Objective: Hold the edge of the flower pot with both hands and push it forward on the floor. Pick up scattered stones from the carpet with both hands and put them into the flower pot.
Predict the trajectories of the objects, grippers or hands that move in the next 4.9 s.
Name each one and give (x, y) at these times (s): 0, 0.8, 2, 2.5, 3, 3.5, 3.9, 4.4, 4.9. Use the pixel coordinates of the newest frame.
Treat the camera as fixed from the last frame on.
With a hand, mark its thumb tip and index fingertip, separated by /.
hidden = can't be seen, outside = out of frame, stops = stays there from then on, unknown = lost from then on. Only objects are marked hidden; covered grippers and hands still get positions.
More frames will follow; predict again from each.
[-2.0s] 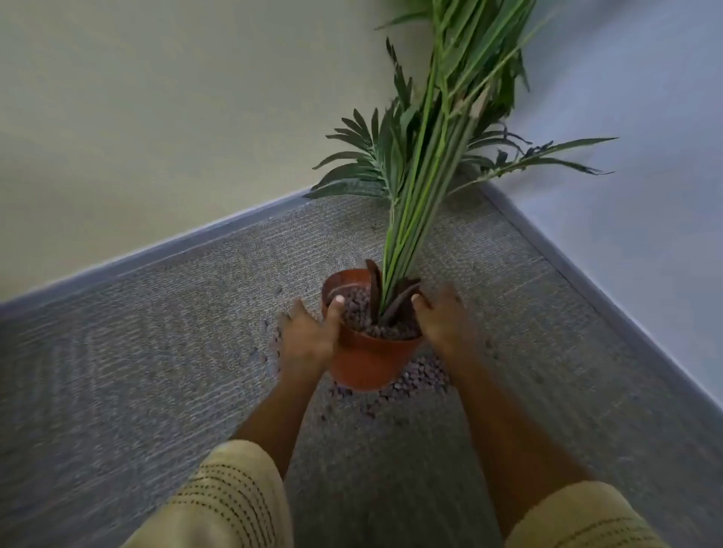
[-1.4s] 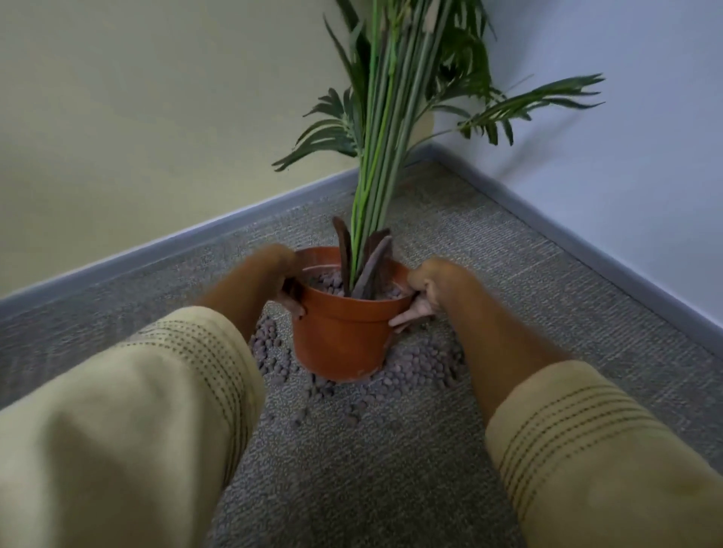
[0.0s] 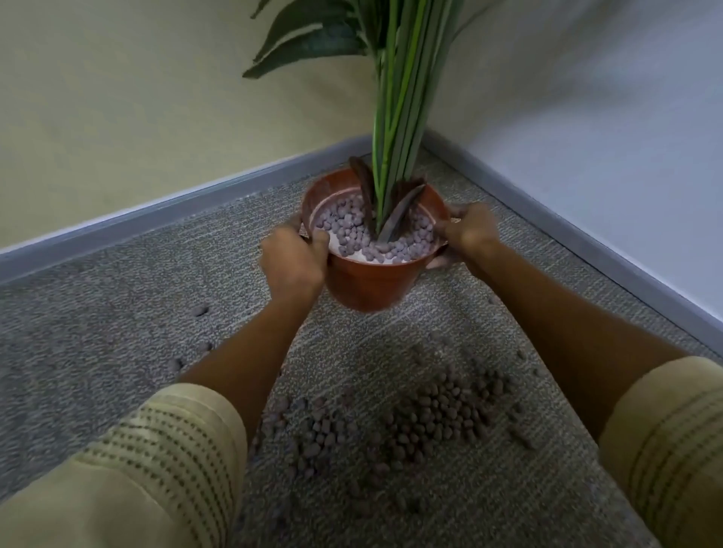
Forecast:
handful of small stones: hidden hidden (432, 339) (431, 247) hidden hidden hidden hidden hidden
handful of small stones: hidden hidden hidden hidden (352, 391) (352, 373) (371, 244) hidden hidden
handful of small stones: hidden hidden hidden hidden hidden (420, 360) (427, 352) (415, 239) hidden
left hand: (323, 227)/(315, 217) (310, 288)/(290, 251) (363, 383)/(361, 365) (345, 394)/(352, 382) (347, 406)/(361, 396) (357, 357)/(363, 357) (377, 250)/(378, 231) (344, 319)/(358, 307) (406, 447)/(393, 411)
right hand: (433, 228)/(434, 223) (418, 259)/(443, 263) (435, 346)/(430, 350) (425, 268)/(415, 258) (427, 233)/(414, 231) (433, 367)/(419, 363) (425, 353)/(421, 356) (412, 252)/(394, 236) (446, 387)/(437, 358)

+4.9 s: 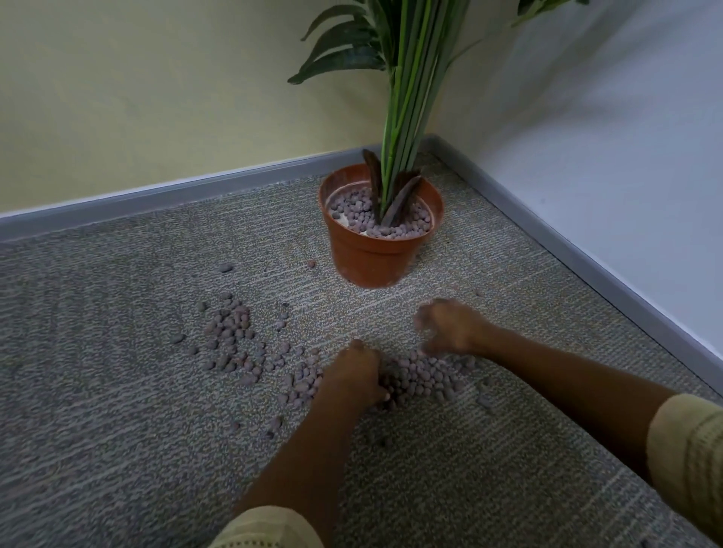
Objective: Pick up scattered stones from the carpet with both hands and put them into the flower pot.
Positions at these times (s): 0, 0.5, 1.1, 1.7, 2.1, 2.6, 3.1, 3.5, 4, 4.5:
handful of small stones: hidden (404, 347) (407, 342) (414, 212) hidden hidden hidden hidden hidden hidden
handful of small stones: hidden hidden hidden hidden hidden (410, 343) (407, 302) (408, 209) hidden hidden
handful of small stones: hidden hidden hidden hidden hidden hidden hidden (357, 357) (377, 226) hidden
left hand: (383, 396)/(376, 369) (376, 388)/(375, 378) (376, 386)/(373, 377) (368, 385)/(372, 384) (368, 366)/(369, 338) (368, 367)/(370, 346) (356, 362)/(365, 361) (355, 361)/(362, 355) (383, 222)/(385, 216) (354, 231)/(362, 211)
right hand: (424, 354)/(421, 331) (402, 359)/(395, 356) (410, 351)/(399, 348) (400, 227)/(401, 215) (421, 220)/(412, 213) (409, 363)/(400, 352) (399, 312)/(394, 309) (397, 222)/(391, 207) (410, 336)/(406, 329) (388, 366)/(374, 361)

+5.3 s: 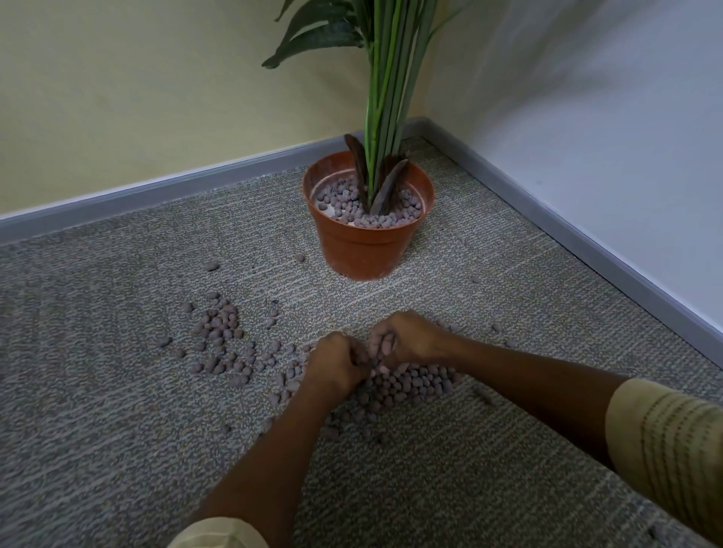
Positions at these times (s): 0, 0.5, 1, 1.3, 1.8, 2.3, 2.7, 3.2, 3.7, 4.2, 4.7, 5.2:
handful of small stones: (384, 346) (380, 352) (394, 346) (396, 325) (398, 196) hidden hidden hidden hidden hidden hidden hidden
handful of small stones: hidden hidden (359, 360) (368, 363) (373, 352) (360, 303) (360, 209) hidden hidden hidden hidden hidden
handful of small stones: hidden hidden hidden hidden hidden hidden hidden hidden hidden (486, 298) (554, 339) (542, 346)
left hand: (367, 368)/(365, 364) (369, 368)/(361, 352) (361, 364)/(369, 350) (366, 367)/(377, 363) (375, 356)/(382, 356) (364, 299)/(371, 297) (376, 212)/(377, 202) (365, 238)/(377, 231) (408, 357)/(423, 342) (402, 360)/(411, 359) (395, 365)/(403, 363) (389, 366)/(398, 369)
right hand: (384, 374)/(374, 357) (383, 375)/(377, 367) (391, 362)/(384, 359) (390, 335)/(387, 332) (390, 213)/(385, 193) (450, 298)/(445, 296) (449, 332)/(443, 329) (425, 219)/(425, 204) (487, 215)/(480, 208) (490, 304)/(483, 303) (562, 358)/(550, 352) (544, 363)/(539, 350)

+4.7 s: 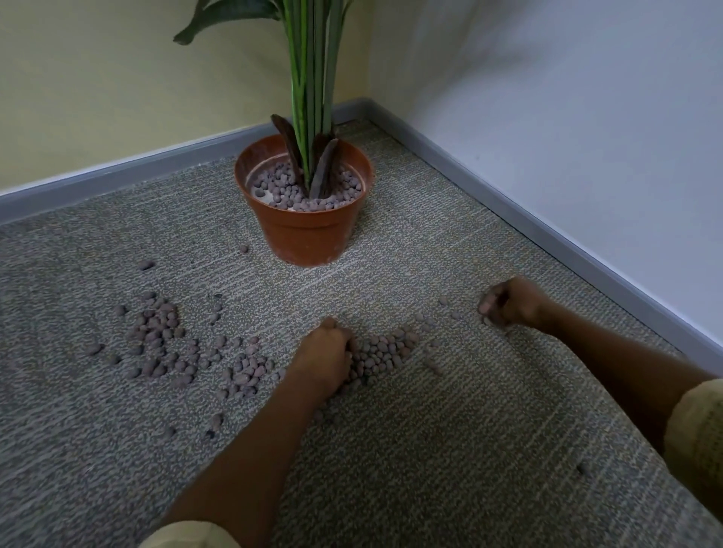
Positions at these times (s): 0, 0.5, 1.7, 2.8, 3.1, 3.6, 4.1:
handful of small stones: (494, 306) (484, 314) (350, 171) hidden hidden hidden hidden
handful of small stones: (346, 346) (339, 347) (303, 200) hidden hidden hidden hidden
handful of small stones: hidden hidden hidden (539, 416) (437, 351) (402, 332) (365, 217)
left hand: (345, 347)/(354, 344) (339, 349)/(348, 350) (304, 204)/(316, 193) (352, 342)/(358, 331) (363, 367)/(350, 337) (363, 358)/(362, 340) (330, 345)/(339, 331)
right hand: (502, 324)/(492, 319) (486, 330)/(482, 318) (349, 185)/(345, 176) (531, 421)/(524, 422) (429, 379)/(434, 360) (400, 352)/(395, 339) (361, 242)/(358, 230)

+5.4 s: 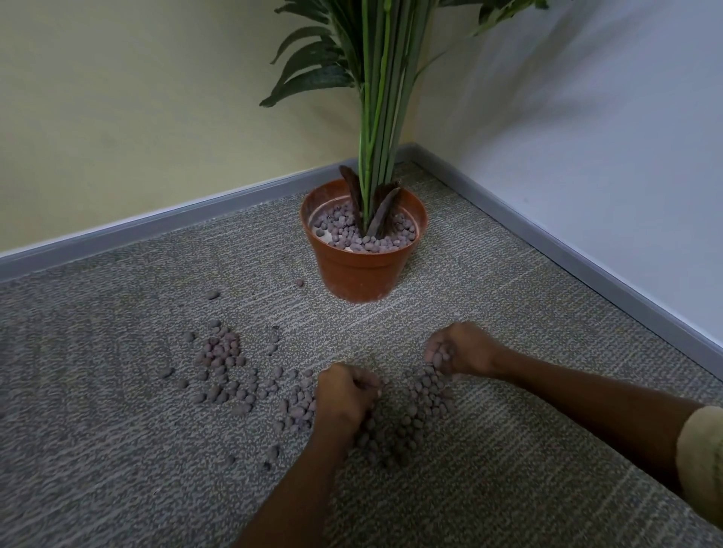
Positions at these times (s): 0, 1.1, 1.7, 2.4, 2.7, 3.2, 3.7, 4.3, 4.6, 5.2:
handful of small stones: (441, 356) (398, 220) hidden hidden hidden hidden hidden hidden hidden hidden
handful of small stones: hidden hidden (428, 368) (417, 271) (394, 225) hidden hidden hidden hidden hidden
handful of small stones: hidden hidden hidden hidden hidden (395, 390) (372, 260) (350, 232) hidden hidden
handful of small stones: hidden hidden hidden hidden hidden hidden (414, 386) (413, 390) (414, 385) (390, 224)
left hand: (376, 389)/(380, 384) (383, 347)/(396, 344) (395, 399)/(397, 389) (393, 393)/(406, 371) (399, 394)/(409, 372) (388, 390)/(392, 384) (385, 262)/(386, 252) (351, 218)/(351, 217) (354, 310)/(364, 311) (376, 414)/(376, 398)
right hand: (444, 365)/(431, 360) (393, 243)/(381, 222) (427, 386)/(417, 372) (405, 285)/(398, 273) (389, 243)/(381, 220) (452, 428)/(431, 379) (419, 405)/(404, 392) (409, 395)/(396, 386) (412, 396)/(404, 392) (382, 241)/(378, 226)

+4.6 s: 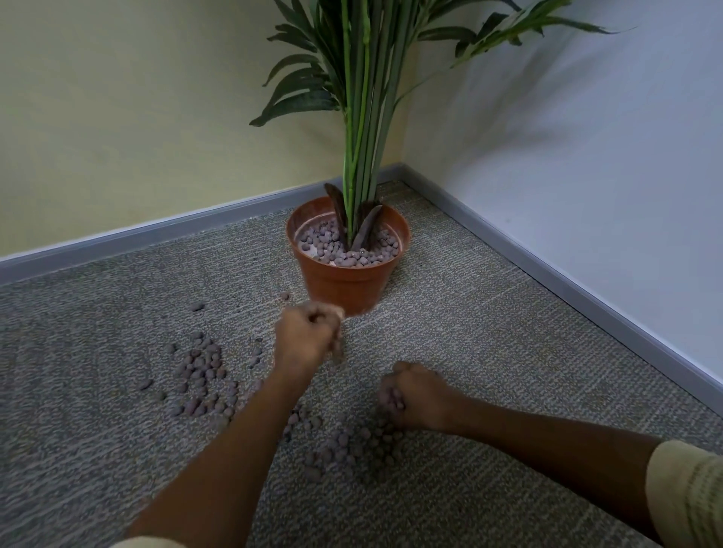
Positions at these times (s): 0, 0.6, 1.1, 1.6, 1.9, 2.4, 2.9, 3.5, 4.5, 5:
handful of small stones: (394, 399) (371, 238) hidden hidden hidden hidden hidden hidden hidden hidden
handful of small stones: hidden hidden hidden (380, 411) (385, 403) (388, 404) (397, 399) (380, 242) hidden hidden
left hand: (335, 322)/(344, 324) (355, 427)/(356, 411) (362, 431)/(362, 416) (366, 434)/(358, 416) (370, 437)/(362, 409) (365, 424)/(363, 413) (355, 412)/(365, 410) (351, 409)/(356, 403) (356, 419)/(369, 405) (360, 419)/(368, 412)
right hand: (392, 409)/(384, 406) (363, 255)/(360, 241) (373, 345)/(366, 335) (382, 442)/(374, 424) (393, 414)/(380, 416) (389, 415)/(380, 416) (398, 419)/(387, 417) (372, 234)/(365, 229) (407, 422)/(396, 419) (404, 436)/(395, 431)

